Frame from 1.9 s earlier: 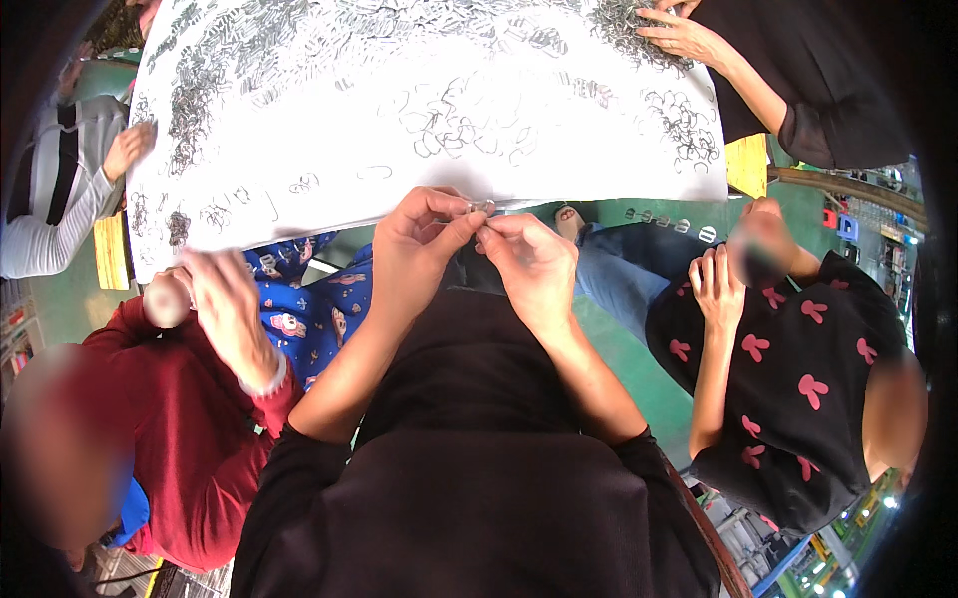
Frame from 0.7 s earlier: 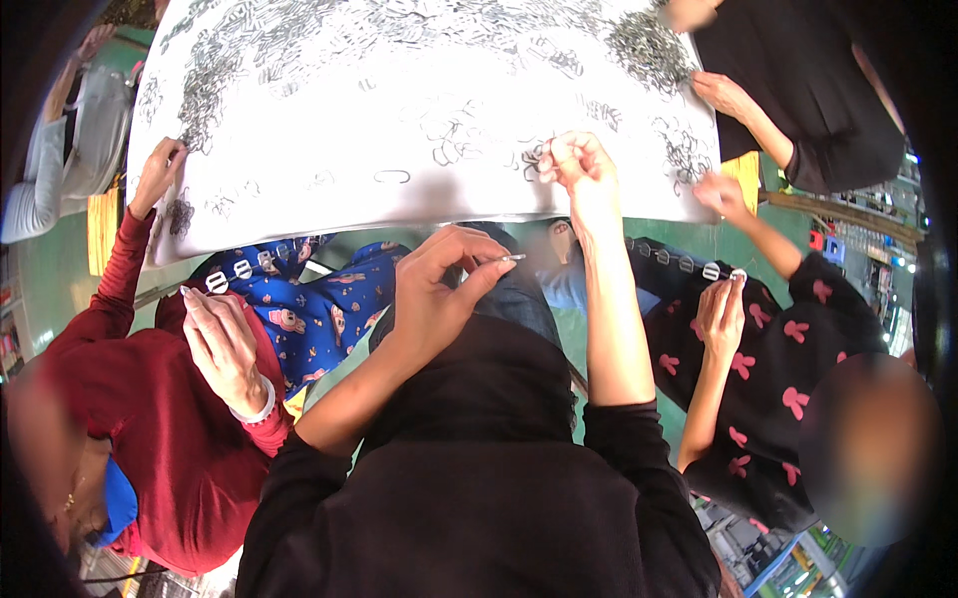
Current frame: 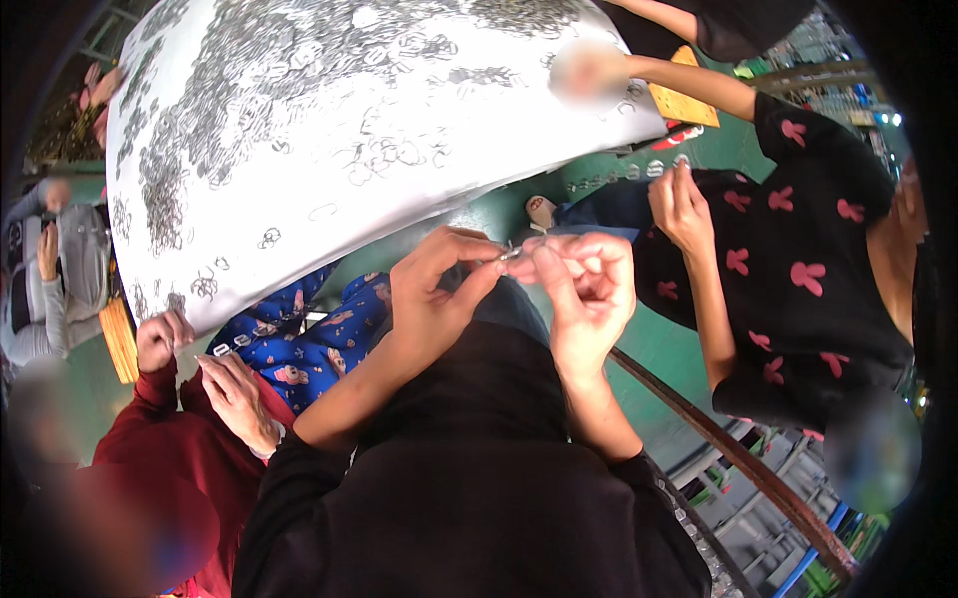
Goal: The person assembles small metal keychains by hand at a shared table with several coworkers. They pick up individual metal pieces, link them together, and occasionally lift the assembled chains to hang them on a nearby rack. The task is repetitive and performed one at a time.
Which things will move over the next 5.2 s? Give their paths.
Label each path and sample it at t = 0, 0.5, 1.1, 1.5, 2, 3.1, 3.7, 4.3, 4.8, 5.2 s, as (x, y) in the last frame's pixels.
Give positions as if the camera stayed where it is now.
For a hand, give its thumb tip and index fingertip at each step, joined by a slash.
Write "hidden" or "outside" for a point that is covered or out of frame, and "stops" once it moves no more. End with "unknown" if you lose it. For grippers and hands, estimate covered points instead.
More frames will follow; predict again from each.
long chain of metal buckles and hooks: (512, 253) (715, 472) (721, 585) (715, 584) (718, 582) (698, 533) stops
small metal buckle: hidden hidden hidden hidden hidden hidden hidden (634, 447) (622, 464) (630, 396)
left hand: (500, 267)/(496, 252) (570, 305)/(590, 295) (689, 402)/(692, 405) (686, 387)/(694, 394) (688, 387)/(692, 393) (684, 387)/(685, 389) (677, 394)/(678, 396) (673, 388)/(671, 390) (667, 382)/(669, 384) (659, 356)/(662, 359)
right hand: (542, 258)/(572, 247) (692, 476)/(712, 468) outside outside unknown

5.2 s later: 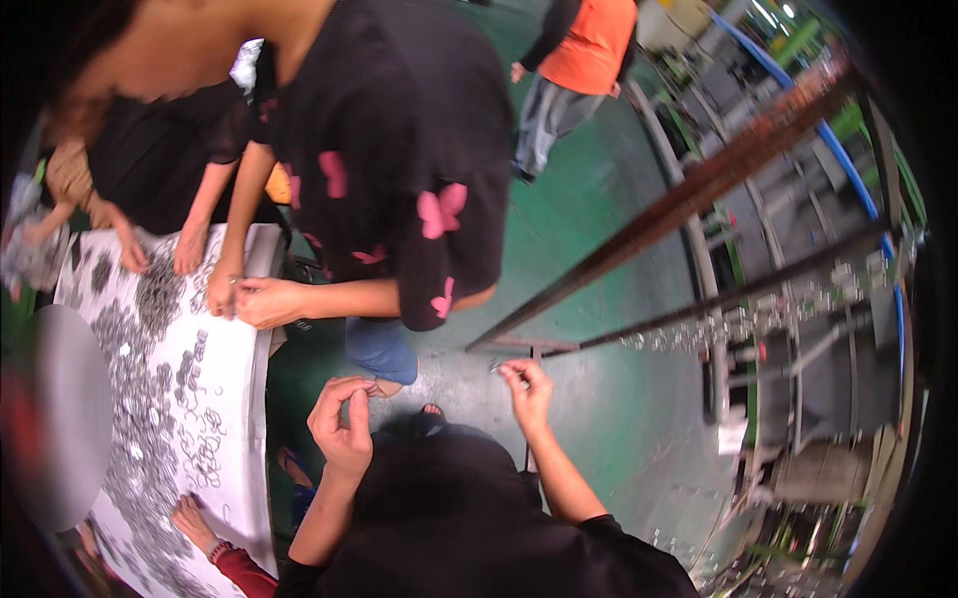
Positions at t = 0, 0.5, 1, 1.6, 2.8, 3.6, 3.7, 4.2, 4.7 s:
chain of metal buckles and hooks: hidden hidden hidden (174, 427) (164, 459) (174, 452) (174, 453) (174, 458) (186, 452)
small metal buckle: (497, 368) (335, 420) (268, 448) (225, 458) hidden hidden hidden hidden hidden
left hand: (355, 390)/(366, 384) (260, 436)/(262, 430) (183, 428)/(174, 421) (179, 429)/(175, 430) (166, 466)/(163, 463) (175, 458)/(172, 454) (176, 459)/(172, 454) (177, 466)/(171, 461) (191, 458)/(188, 455)
right hand: (503, 368)/(506, 365) (343, 414)/(338, 409) (272, 441)/(268, 436) (226, 452)/(225, 446) (203, 353)/(202, 345) (223, 350)/(219, 329) (220, 330)/(218, 323) (213, 328)/(213, 324) (193, 330)/(188, 330)

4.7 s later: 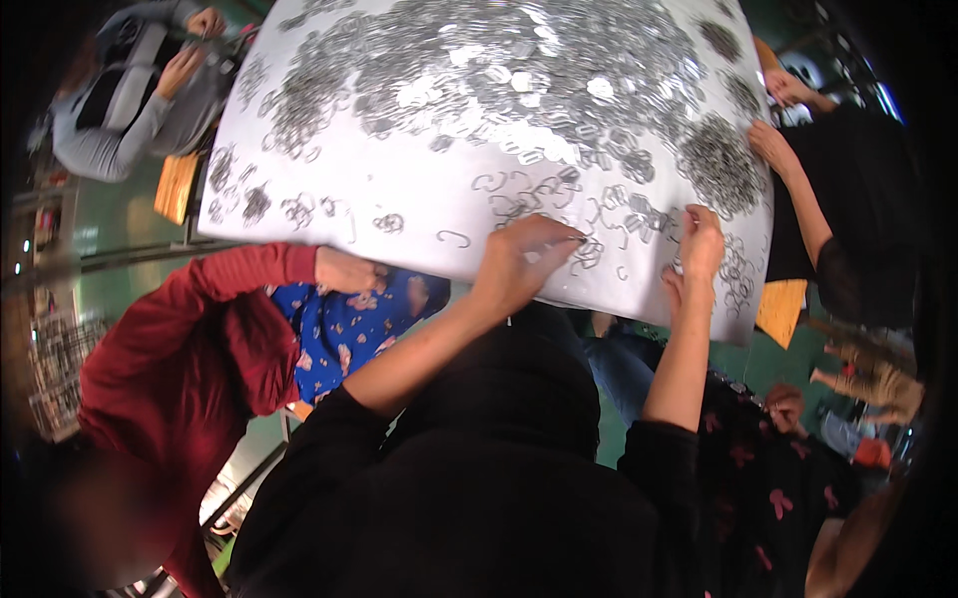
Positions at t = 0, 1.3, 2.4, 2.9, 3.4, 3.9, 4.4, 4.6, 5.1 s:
chain of metal buckles and hooks: (578, 238) (569, 232) (598, 251) (620, 246) (639, 246) (605, 220) (599, 208) (597, 194) (599, 191)
left hand: (570, 247)/(573, 237) (561, 238)/(565, 224) (586, 256)/(582, 245) (611, 254)/(607, 241) (563, 171)/(564, 163) (600, 204)/(611, 197) (590, 208)/(596, 195) (588, 193)/(596, 184) (588, 196)/(596, 186)
right hand: (688, 216)/(689, 208) (661, 207)/(664, 210) (621, 259)/(640, 256) (637, 251)/(656, 258) (646, 255)/(663, 264) (612, 232)/(627, 237) (647, 229)/(651, 225) (693, 247)/(688, 242) (671, 229)/(669, 233)

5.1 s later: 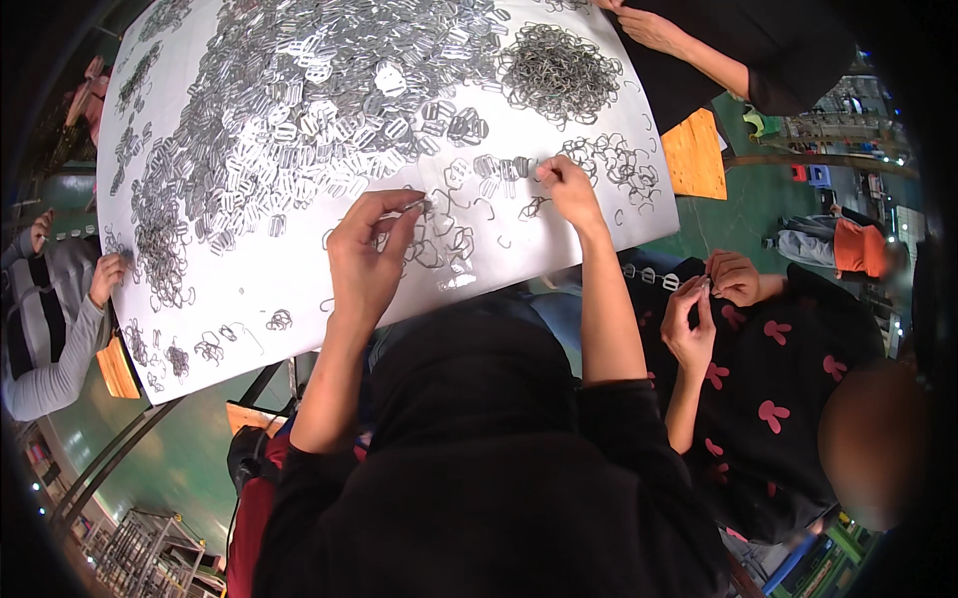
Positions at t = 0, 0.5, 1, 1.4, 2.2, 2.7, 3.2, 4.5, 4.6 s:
chain of metal buckles and hooks: (419, 202) (464, 225) (484, 219) (491, 203) (459, 193) (428, 182) (446, 203) (513, 217) (511, 217)
left hand: (411, 213)/(414, 199) (454, 230)/(448, 219) (455, 214)/(454, 202) (400, 133)/(391, 123) (459, 200)/(459, 184) (422, 189)/(422, 174) (439, 213)/(431, 195) (436, 136)/(432, 137) (450, 134)/(446, 135)
right hand: (536, 167)/(537, 171) (494, 230)/(516, 216) (513, 227)/(535, 230) (515, 216)/(532, 218) (469, 215)/(481, 208) (565, 180)/(564, 175) (496, 191)/(496, 184) (540, 214)/(540, 205) (536, 211)/(536, 203)

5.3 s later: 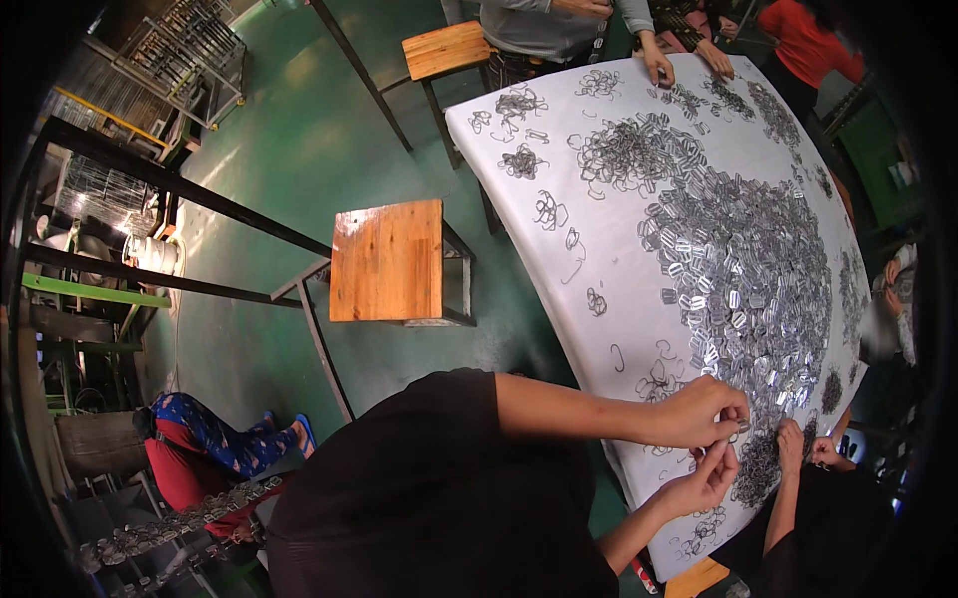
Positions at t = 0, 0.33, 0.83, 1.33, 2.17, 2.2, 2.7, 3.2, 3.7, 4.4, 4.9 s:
chain of metal buckles and hooks: (733, 429) (720, 418) (731, 405) (735, 420) (754, 489) (754, 491) (763, 484) (766, 479) (778, 462) (797, 437) (795, 461)
left hand: (736, 426)/(740, 419) (723, 427)/(737, 416) (726, 401)/(737, 392) (729, 417)/(742, 408) (735, 387)/(737, 383) (739, 374)/(741, 370) (745, 368)/(751, 362) (792, 427)/(792, 421) (782, 461)/(792, 451) (807, 420)/(820, 407) (796, 451)/(811, 439)
right hand: (723, 446)/(722, 442) (709, 435)/(719, 429) (697, 475)/(696, 476) (694, 497)/(693, 500) (753, 506)/(757, 521) (755, 509)/(758, 524) (759, 504)/(763, 521) (765, 490)/(770, 501) (771, 462)/(774, 473) (693, 493)/(693, 499) (803, 483)/(808, 486)

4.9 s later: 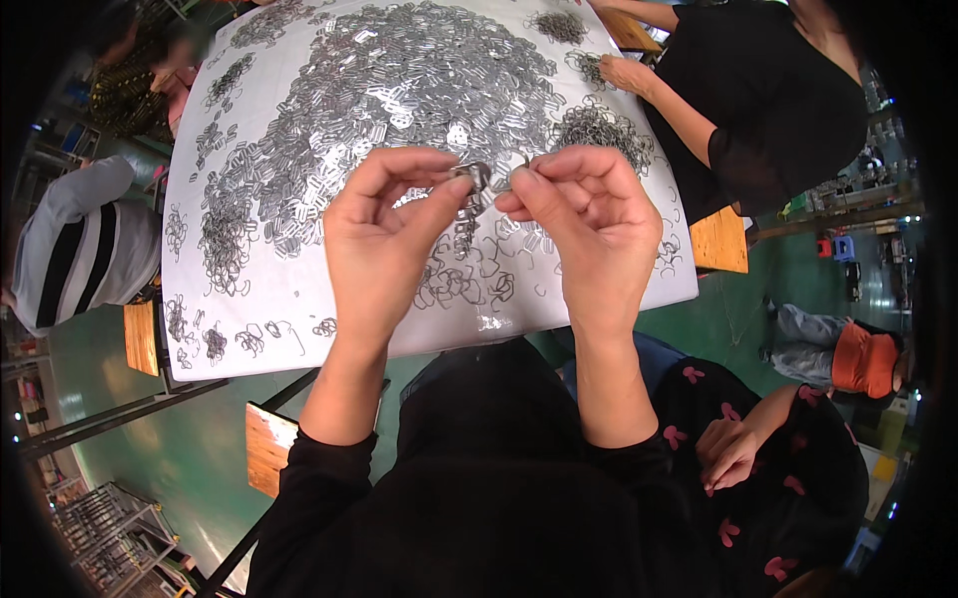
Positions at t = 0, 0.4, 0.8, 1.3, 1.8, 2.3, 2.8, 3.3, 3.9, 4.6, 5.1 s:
chain of metal buckles and hooks: (472, 197) (520, 219) (625, 308) (566, 414) (501, 408) (492, 381) (500, 363) (473, 365) (448, 377) (445, 392) (436, 388)
left hand: (464, 187)/(452, 156) (439, 147)/(441, 138) (476, 202)/(485, 188) (475, 201)/(477, 188) (478, 210)/(475, 204) (484, 346)/(484, 327) (488, 370)/(488, 358) (468, 386)/(468, 378) (450, 398)/(453, 390) (443, 399)/(448, 391) (429, 388)/(428, 377)
right hand: (523, 178)/(541, 162) (621, 188)/(657, 176) (743, 342)/(781, 347) (599, 444)/(626, 449) (512, 424)/(530, 429) (504, 390)/(512, 396) (499, 376)/(511, 373) (517, 289)/(518, 278) (580, 262)/(579, 255) (530, 253)/(534, 254) (452, 399)/(479, 386)

